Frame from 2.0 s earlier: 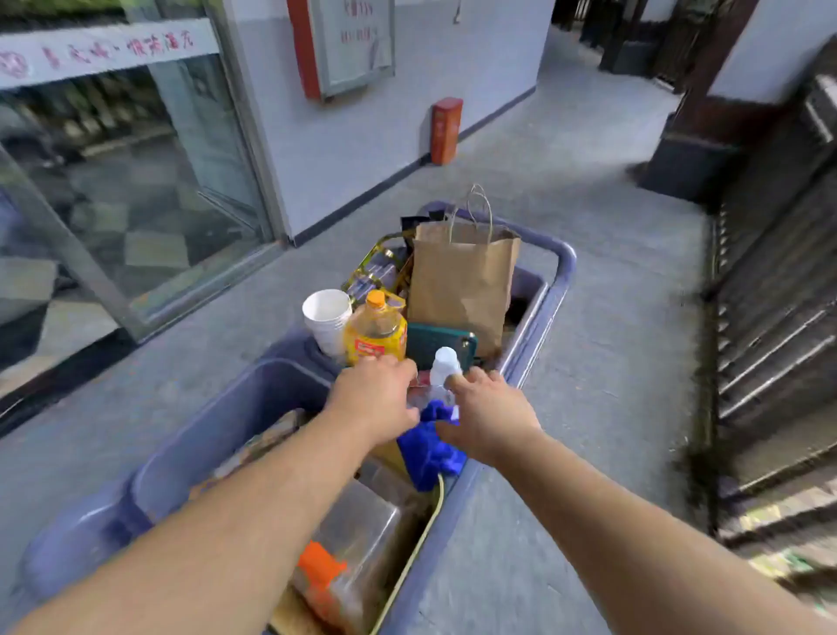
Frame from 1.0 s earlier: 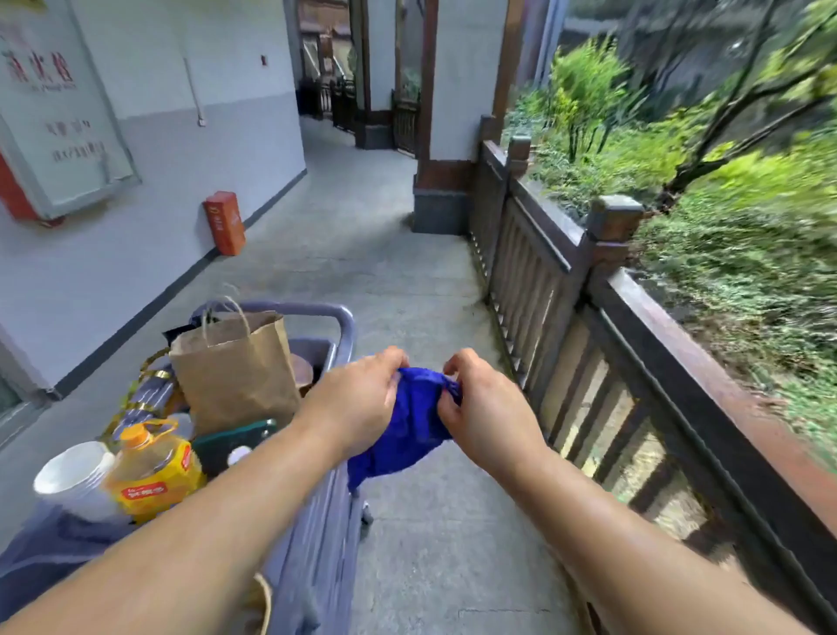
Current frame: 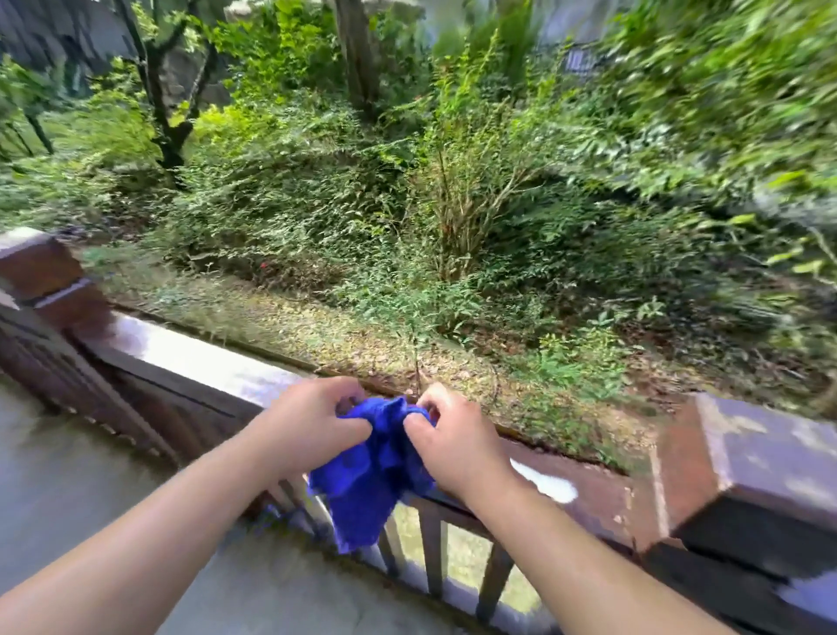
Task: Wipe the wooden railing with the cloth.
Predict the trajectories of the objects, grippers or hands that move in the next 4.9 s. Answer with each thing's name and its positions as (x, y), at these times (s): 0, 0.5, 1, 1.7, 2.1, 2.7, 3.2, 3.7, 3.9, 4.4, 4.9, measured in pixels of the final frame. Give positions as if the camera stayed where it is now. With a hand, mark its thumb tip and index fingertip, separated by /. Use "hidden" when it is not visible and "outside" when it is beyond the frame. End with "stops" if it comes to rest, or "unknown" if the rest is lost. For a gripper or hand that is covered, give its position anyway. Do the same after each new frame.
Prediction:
blue cloth: (369, 465) (547, 495) (582, 490) (480, 469) (337, 412) (406, 428) (522, 465) (393, 430) (323, 406) (185, 361) (131, 340)
left hand: (361, 427)/(356, 418) (528, 430)/(533, 425) (574, 512)/(596, 479) (461, 454)/(473, 446) (322, 406)/(333, 404) (446, 481)/(463, 474) (561, 537)/(604, 537) (362, 446)/(398, 439) (295, 414)/(326, 410) (164, 369)/(188, 367) (114, 343)/(135, 337)
right hand: (413, 414)/(423, 421) (632, 479)/(633, 491) (570, 525)/(588, 485) (506, 500)/(536, 448) (468, 495)/(518, 447) (502, 521)/(559, 448) (544, 561)/(595, 486) (443, 492)/(475, 429) (372, 460)/(404, 405) (252, 414)/(287, 367) (208, 391)/(240, 344)

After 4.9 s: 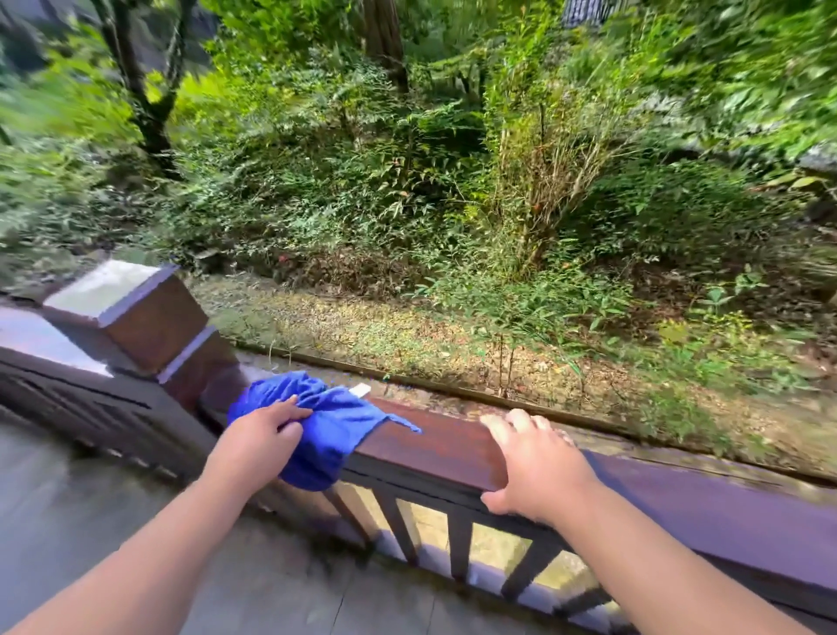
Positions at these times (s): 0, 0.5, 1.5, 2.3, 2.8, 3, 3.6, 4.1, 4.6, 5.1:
blue cloth: (318, 422) (261, 403) (31, 382) (52, 332) outside outside outside outside (71, 331) outside
left hand: (292, 428)/(312, 412) (245, 402)/(248, 380) (14, 367)/(38, 345) (29, 344)/(64, 340) outside outside outside outside/(22, 334) (66, 359)/(86, 369) outside/(1, 318)
right hand: (483, 498)/(486, 413) (370, 468)/(385, 391) (12, 418)/(59, 373) (53, 377)/(103, 329) outside/(46, 311) outside/(14, 304) outside (21, 361)/(72, 311) (79, 378)/(129, 334) (16, 360)/(62, 309)

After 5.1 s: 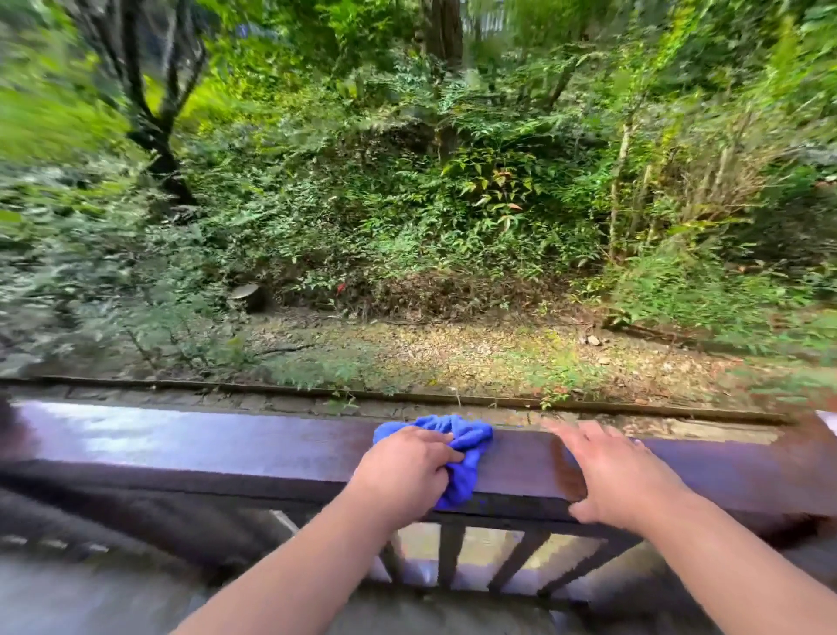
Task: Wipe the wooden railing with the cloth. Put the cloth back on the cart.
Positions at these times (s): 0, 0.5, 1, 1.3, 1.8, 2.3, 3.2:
blue cloth: (451, 445) (135, 433) (258, 448) (443, 453) outside hidden hidden
left hand: (437, 463)/(462, 448) (117, 452)/(146, 434) (293, 484)/(320, 466) (502, 494)/(521, 488) outside unknown
right hand: (570, 513)/(552, 416) (377, 508)/(395, 420) (387, 508)/(398, 420) (537, 557)/(551, 461) outside unknown

